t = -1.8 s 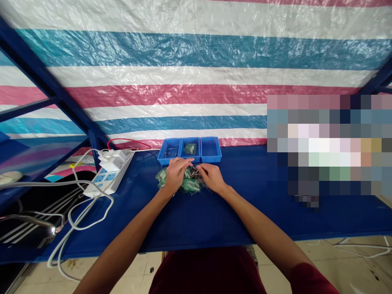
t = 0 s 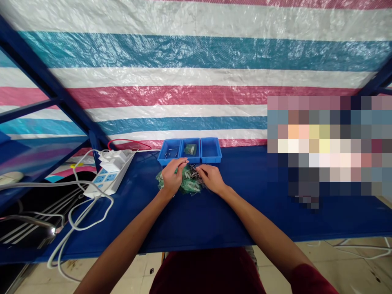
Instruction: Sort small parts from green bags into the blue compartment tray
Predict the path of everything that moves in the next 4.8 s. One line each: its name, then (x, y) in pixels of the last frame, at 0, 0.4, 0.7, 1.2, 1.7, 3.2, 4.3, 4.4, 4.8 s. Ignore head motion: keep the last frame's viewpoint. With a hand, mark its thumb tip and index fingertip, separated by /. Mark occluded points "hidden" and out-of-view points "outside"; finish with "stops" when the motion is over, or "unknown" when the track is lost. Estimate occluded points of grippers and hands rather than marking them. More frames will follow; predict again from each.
small metal hex key: (187, 163) (188, 164) (188, 164) (191, 163) (188, 164) (186, 161) (190, 164) (190, 164) (197, 164)
left hand: (185, 163)/(188, 160) (185, 163)/(188, 158) (186, 164)/(189, 159) (193, 166)/(190, 157) (189, 163)/(189, 159) (187, 163)/(187, 157) (186, 164)/(193, 158) (187, 164)/(193, 160) (194, 166)/(196, 164)
right hand: (197, 168)/(195, 173) (197, 169)/(195, 174) (196, 169)/(195, 175) (197, 169)/(195, 175) (196, 169)/(196, 175) (196, 169)/(195, 175) (198, 168)/(195, 173) (199, 167)/(196, 169) (201, 166)/(197, 161)

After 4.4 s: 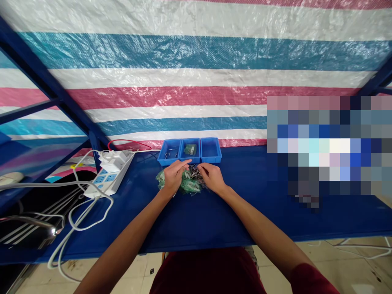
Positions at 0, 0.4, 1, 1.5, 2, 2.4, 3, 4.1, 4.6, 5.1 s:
small metal hex key: (190, 164) (197, 165) (196, 167) (172, 151) hidden hidden hidden hidden hidden hidden
small green plastic bag: hidden hidden hidden (180, 171) (182, 171) (183, 170) (182, 166) (193, 165) stops
left hand: (186, 164)/(192, 160) (194, 167)/(195, 165) (193, 166)/(192, 170) (169, 154)/(164, 154) (188, 174)/(188, 168) (188, 172)/(189, 168) (180, 160)/(183, 161) (195, 167)/(192, 167) (190, 163)/(192, 165) (192, 165)/(190, 172)
right hand: (199, 167)/(196, 169) (200, 166)/(197, 161) (201, 165)/(200, 173) (200, 165)/(202, 175) (200, 165)/(202, 175) (199, 166)/(201, 177) (199, 167)/(200, 176) (199, 168)/(197, 169) (202, 166)/(196, 164) (201, 165)/(197, 164)

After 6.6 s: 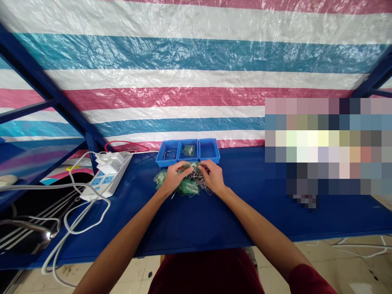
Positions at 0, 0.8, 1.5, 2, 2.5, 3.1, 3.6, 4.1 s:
small green plastic bag: (194, 167) (189, 151) stops
left hand: (192, 168)/(191, 168) (183, 152)/(178, 143) (194, 176)/(190, 176) (190, 172)/(191, 173) (190, 167)/(192, 169) (194, 169)/(186, 179) (191, 167)/(192, 170) (194, 168)/(193, 168)

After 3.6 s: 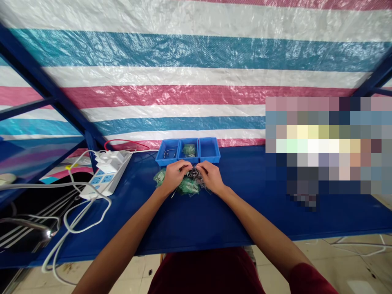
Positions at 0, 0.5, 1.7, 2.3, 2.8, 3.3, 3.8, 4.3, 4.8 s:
left hand: (191, 166)/(192, 169) (194, 167)/(193, 167) (185, 163)/(185, 165) (188, 163)/(188, 164) (186, 164)/(186, 159) (185, 162)/(188, 159) (189, 164)/(188, 163) (193, 165)/(194, 164) (188, 166)/(190, 167)

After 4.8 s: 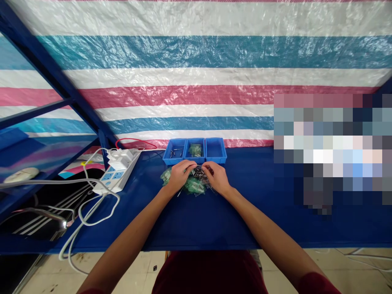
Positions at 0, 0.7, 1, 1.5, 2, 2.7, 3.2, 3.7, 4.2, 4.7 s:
small metal hex key: (200, 166) (199, 167) (199, 166) (198, 167) (200, 166) (196, 162) (199, 164) (199, 165) (200, 167) (178, 150)
left hand: (195, 166)/(197, 166) (196, 166)/(193, 172) (195, 166)/(197, 168) (195, 166)/(190, 178) (195, 167)/(198, 165) (195, 166)/(196, 161) (198, 168)/(200, 163) (195, 164)/(199, 160) (199, 167)/(197, 172) (177, 149)/(171, 146)

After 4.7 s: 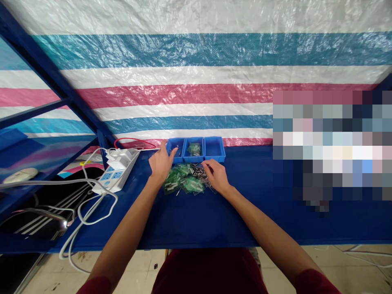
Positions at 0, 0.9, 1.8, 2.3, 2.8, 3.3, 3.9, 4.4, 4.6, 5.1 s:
small clear plastic bag: hidden (205, 169) (198, 166) (198, 164) (196, 164) (198, 164) (204, 149) (213, 147) stops
left hand: (175, 149)/(169, 146) (196, 169)/(198, 168) (197, 166)/(195, 160) (194, 164)/(194, 166) (190, 161)/(196, 163) (197, 167)/(197, 169) (188, 162)/(189, 168) (195, 169)/(198, 168) (196, 169)/(198, 169) (196, 168)/(198, 165)
right hand: (204, 164)/(200, 165) (207, 165)/(205, 166) (204, 167)/(198, 162) (205, 165)/(199, 161) (203, 165)/(200, 166) (203, 166)/(200, 166) (211, 155)/(210, 158) (205, 166)/(201, 163) (206, 166)/(200, 165) (208, 161)/(205, 165)

